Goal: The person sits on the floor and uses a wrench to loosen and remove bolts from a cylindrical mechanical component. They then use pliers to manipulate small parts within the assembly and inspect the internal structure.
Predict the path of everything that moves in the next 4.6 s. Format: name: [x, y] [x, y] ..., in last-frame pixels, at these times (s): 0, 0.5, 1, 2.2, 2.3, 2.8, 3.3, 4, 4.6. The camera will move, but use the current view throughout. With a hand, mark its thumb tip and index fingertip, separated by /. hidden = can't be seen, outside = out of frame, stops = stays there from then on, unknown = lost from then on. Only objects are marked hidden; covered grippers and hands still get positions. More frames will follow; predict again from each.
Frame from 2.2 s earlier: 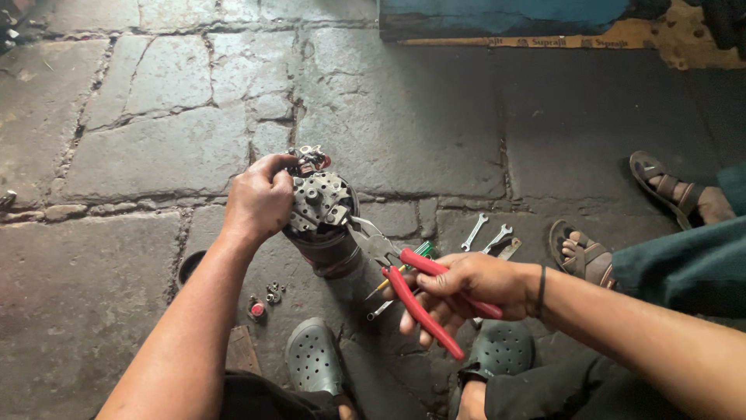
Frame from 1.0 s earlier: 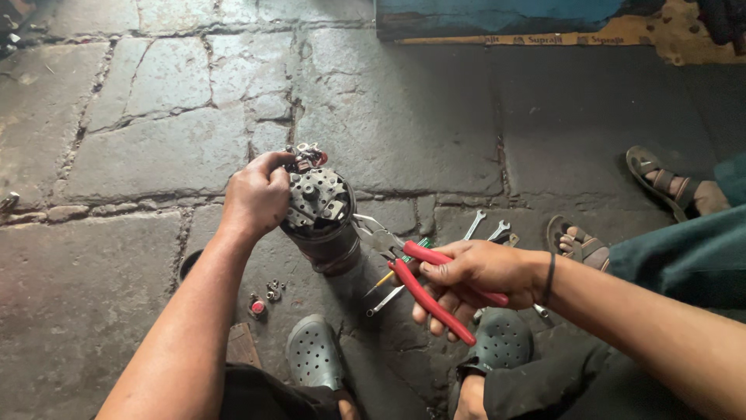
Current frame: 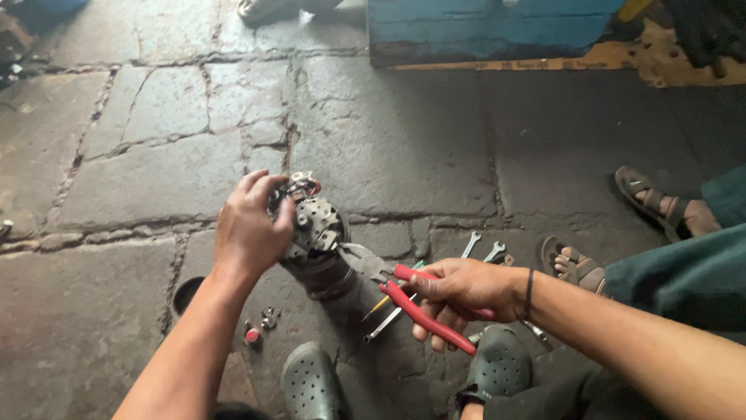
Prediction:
red-handled pliers: [408, 288] [423, 289] [378, 288] [411, 267] [409, 268] [412, 265] [415, 286] [407, 289] [406, 282]
cylindrical starter motor: [312, 237] [304, 224] [304, 224] [328, 228] stops
left hand: [284, 204]/[286, 178] [402, 278]/[400, 263] [366, 294]/[385, 237] [321, 191]/[294, 177] stops
right hand: [416, 276]/[407, 301] [415, 293]/[419, 274] [415, 330]/[404, 272] [447, 299]/[427, 250] [444, 302]/[424, 256] [434, 323]/[411, 267] [441, 323]/[412, 320] [441, 320]/[394, 288] [430, 323]/[399, 268]

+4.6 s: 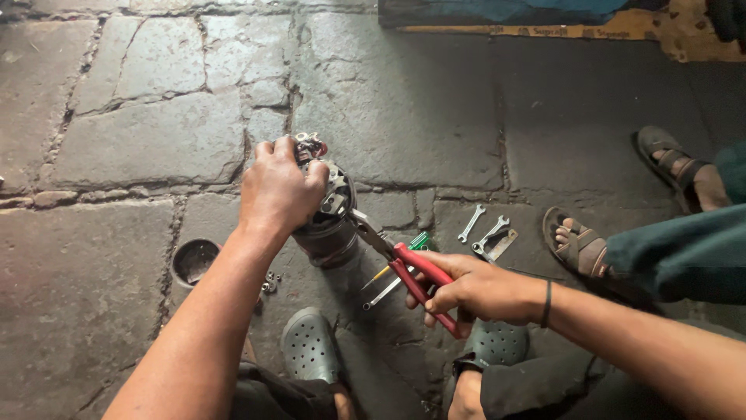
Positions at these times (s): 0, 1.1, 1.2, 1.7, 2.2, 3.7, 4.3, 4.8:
red-handled pliers: [408, 264] [412, 260] [413, 260] [410, 255] [412, 254] [421, 246] [420, 239] [436, 295]
left hand: [319, 163]/[289, 147] [320, 168]/[291, 151] [321, 168]/[291, 150] [320, 168]/[290, 151] [319, 169]/[291, 152] [346, 215]/[299, 156] [340, 218]/[297, 160] [349, 215]/[285, 157]
right hand: [432, 307]/[401, 248] [456, 273]/[400, 280] [457, 273]/[403, 280] [458, 273]/[404, 276] [448, 276]/[405, 270] [441, 281]/[408, 240] [438, 271]/[413, 228] [457, 319]/[447, 289]

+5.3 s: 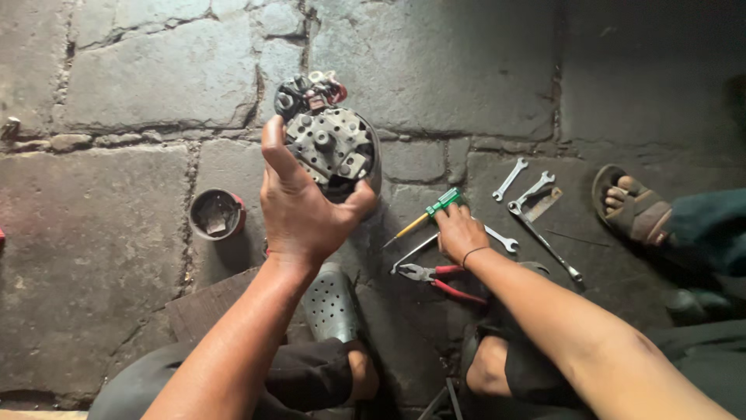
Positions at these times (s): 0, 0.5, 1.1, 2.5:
green and yellow screwdriver: [424, 217] [426, 229] [466, 244] [466, 244]
left hand: [363, 182]/[273, 119] [368, 182]/[280, 114] [352, 176]/[280, 120] [350, 183]/[290, 126]
right hand: [440, 234]/[439, 221] [438, 230]/[434, 228] [451, 235]/[454, 226] [550, 256]/[562, 259]

